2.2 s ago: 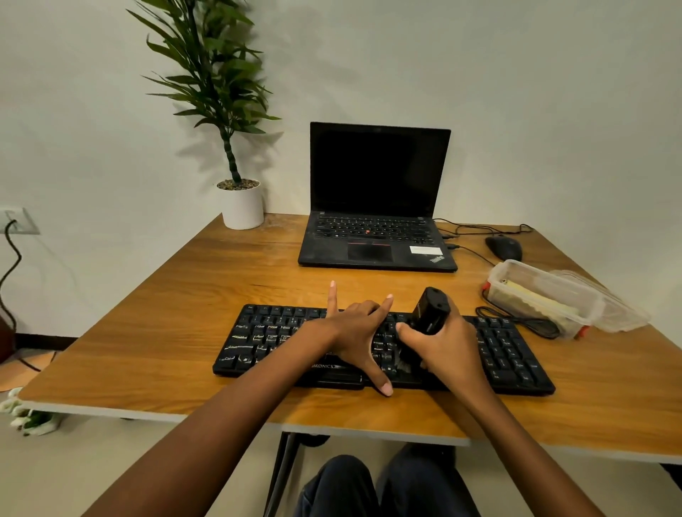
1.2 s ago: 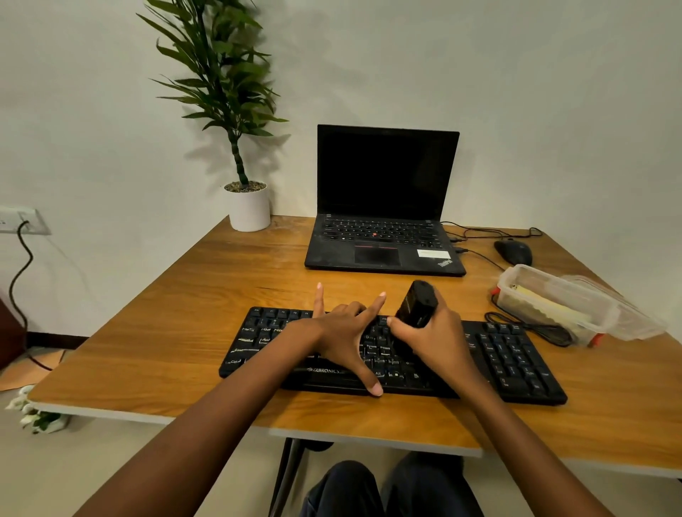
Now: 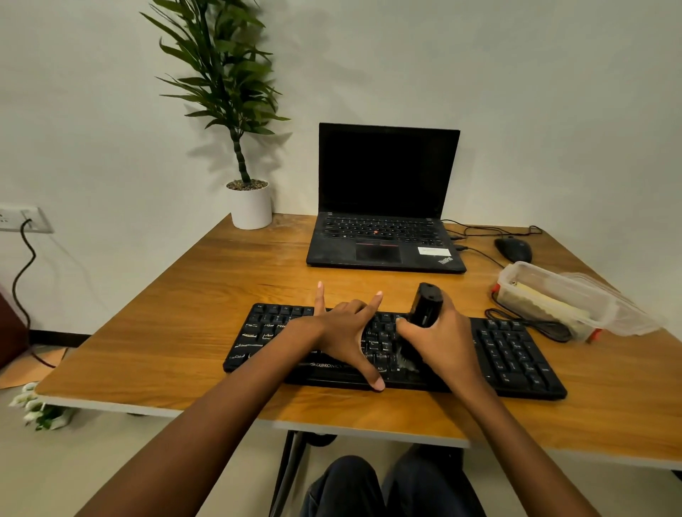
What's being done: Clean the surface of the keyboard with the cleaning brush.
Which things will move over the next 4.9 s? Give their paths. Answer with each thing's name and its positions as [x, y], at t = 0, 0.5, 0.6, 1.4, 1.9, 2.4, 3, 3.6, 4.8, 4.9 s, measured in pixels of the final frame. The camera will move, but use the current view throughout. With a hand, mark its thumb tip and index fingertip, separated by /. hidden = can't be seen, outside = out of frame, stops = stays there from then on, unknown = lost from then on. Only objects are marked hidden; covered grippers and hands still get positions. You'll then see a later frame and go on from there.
black cleaning brush: [420, 320] [412, 342] [421, 330] [416, 301] [393, 328] [397, 334] [401, 340] [400, 327] [386, 306] [389, 290]
left hand: [383, 375]/[382, 282] [383, 375]/[380, 283] [383, 376]/[381, 283] [370, 381]/[378, 284] [369, 381]/[378, 282] [369, 379]/[371, 282] [369, 380]/[370, 284] [368, 381]/[368, 285] [366, 382]/[366, 292] [367, 383]/[365, 291]
right hand: [396, 317]/[417, 302] [386, 340]/[404, 317] [394, 328]/[414, 312] [388, 296]/[413, 286] [366, 335]/[384, 304] [369, 339]/[385, 318] [372, 343]/[388, 320] [373, 329]/[389, 311] [362, 305]/[380, 290] [369, 288]/[389, 273]

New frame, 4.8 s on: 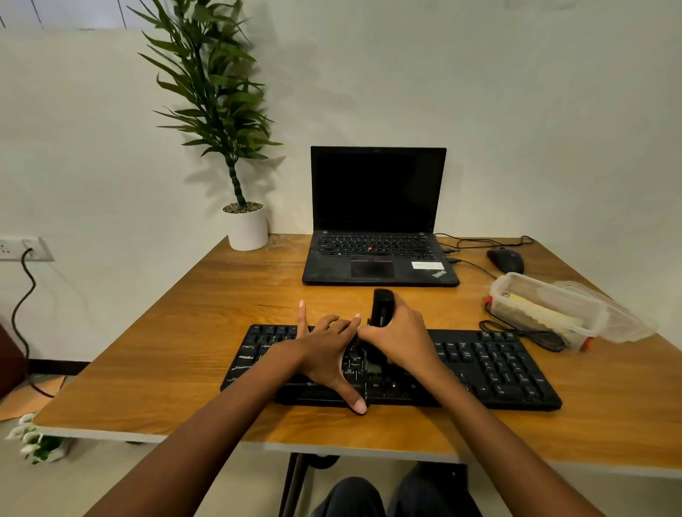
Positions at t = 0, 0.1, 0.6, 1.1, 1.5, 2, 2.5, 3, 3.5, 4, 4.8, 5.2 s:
black cleaning brush: [379, 322] [383, 306] [380, 323] [379, 351] [377, 347] [376, 329] [374, 326] [378, 306] [379, 304] [375, 323] [374, 302] [370, 318]
left hand: [363, 399]/[360, 309] [364, 400]/[359, 308] [361, 400]/[360, 311] [361, 401]/[361, 313] [361, 400]/[361, 312] [340, 395]/[347, 304] [340, 393]/[344, 304] stops
right hand: [356, 322]/[373, 307] [362, 305]/[381, 289] [355, 329]/[372, 306] [351, 357]/[367, 326] [351, 350]/[365, 324] [350, 340]/[362, 313] [352, 335]/[362, 310] [356, 313]/[370, 296] [359, 311]/[373, 293] [353, 324]/[365, 310] [353, 310]/[369, 289] [349, 325]/[362, 306]

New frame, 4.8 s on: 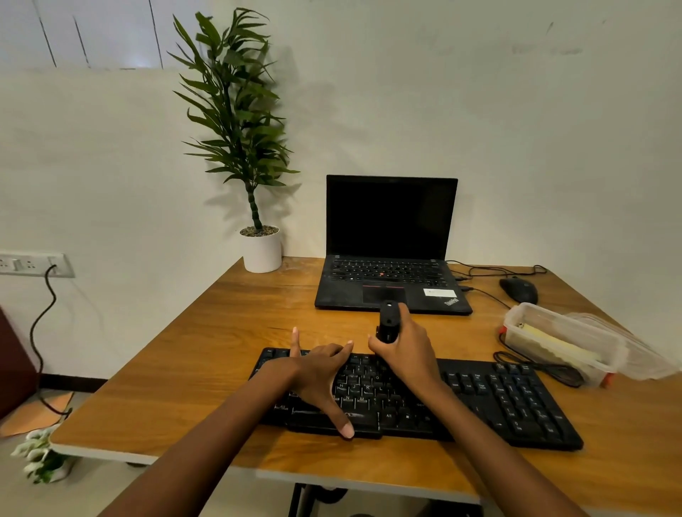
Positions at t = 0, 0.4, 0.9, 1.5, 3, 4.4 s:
black cleaning brush: [388, 329] [384, 346] [376, 368] [377, 367] [360, 339] [365, 374]
right hand: [367, 336]/[383, 316] [363, 352]/[376, 333] [353, 371]/[363, 351] [353, 373]/[366, 352] [342, 345]/[359, 323] [342, 377]/[350, 352]

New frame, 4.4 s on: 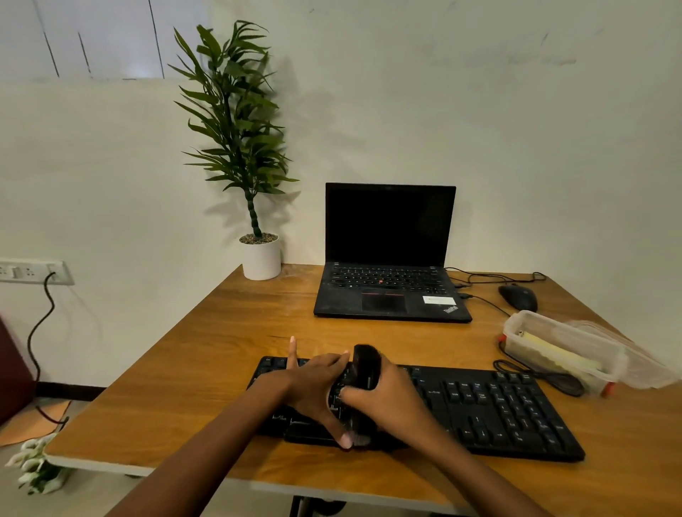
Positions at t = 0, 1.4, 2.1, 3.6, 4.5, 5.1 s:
black cleaning brush: [363, 384] [358, 354] [353, 376] [344, 338] [340, 353] [337, 354]
left hand: [349, 433]/[354, 346] [313, 432]/[321, 337] [312, 431]/[318, 337] [317, 435]/[317, 341] [316, 428]/[316, 338] [316, 428]/[315, 340]
right hand: [340, 387]/[348, 361] [336, 355]/[350, 353] [329, 387]/[343, 382] [323, 347]/[336, 338] [318, 366]/[331, 358] [314, 353]/[327, 352]

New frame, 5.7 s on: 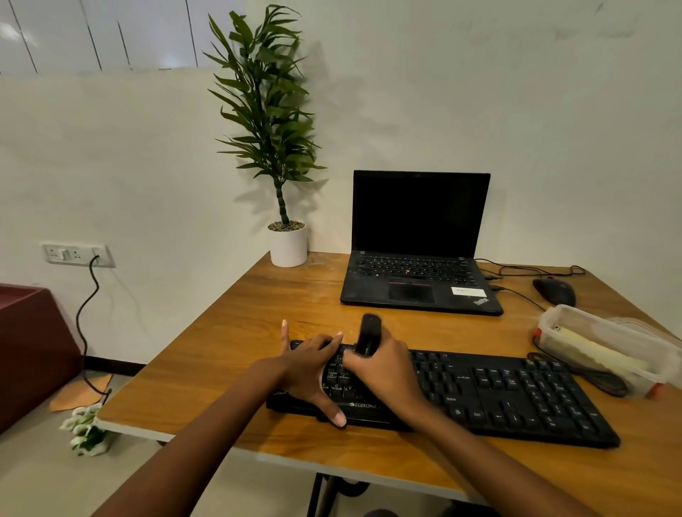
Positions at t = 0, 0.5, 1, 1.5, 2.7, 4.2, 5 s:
black cleaning brush: [367, 342] [371, 341] [365, 346] [361, 352] [359, 316] [347, 328] [362, 343]
right hand: [343, 349]/[358, 344] [347, 342]/[363, 338] [342, 359]/[355, 352] [339, 361]/[349, 355] [343, 330]/[354, 319] [327, 342]/[340, 333] [339, 346]/[353, 342]

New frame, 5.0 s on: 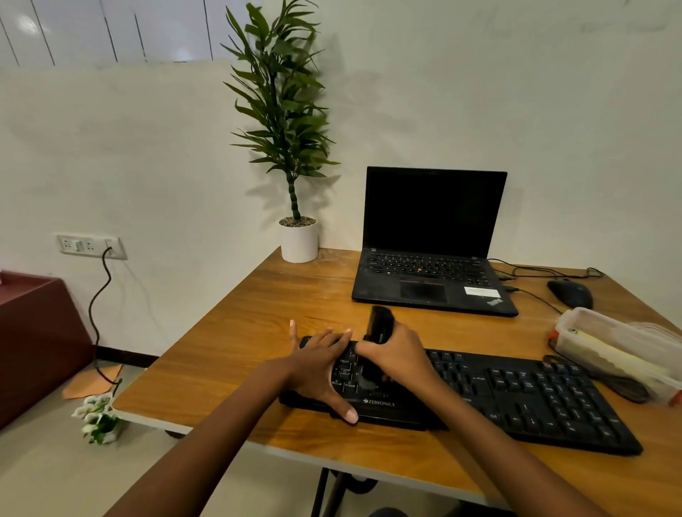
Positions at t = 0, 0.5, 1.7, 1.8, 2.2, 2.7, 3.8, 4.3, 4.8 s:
black cleaning brush: [376, 341] [371, 326] [362, 333] [359, 347] [358, 334] [358, 359] [359, 339] [347, 333] [359, 309]
left hand: [359, 417]/[351, 325] [336, 417]/[304, 327] stops
right hand: [353, 343]/[367, 339] [348, 337]/[362, 319] [342, 348]/[357, 333] [338, 353]/[351, 340] [336, 349]/[351, 336] [332, 365]/[344, 352] [337, 337]/[350, 327] [325, 347]/[337, 334] [339, 314]/[354, 303]

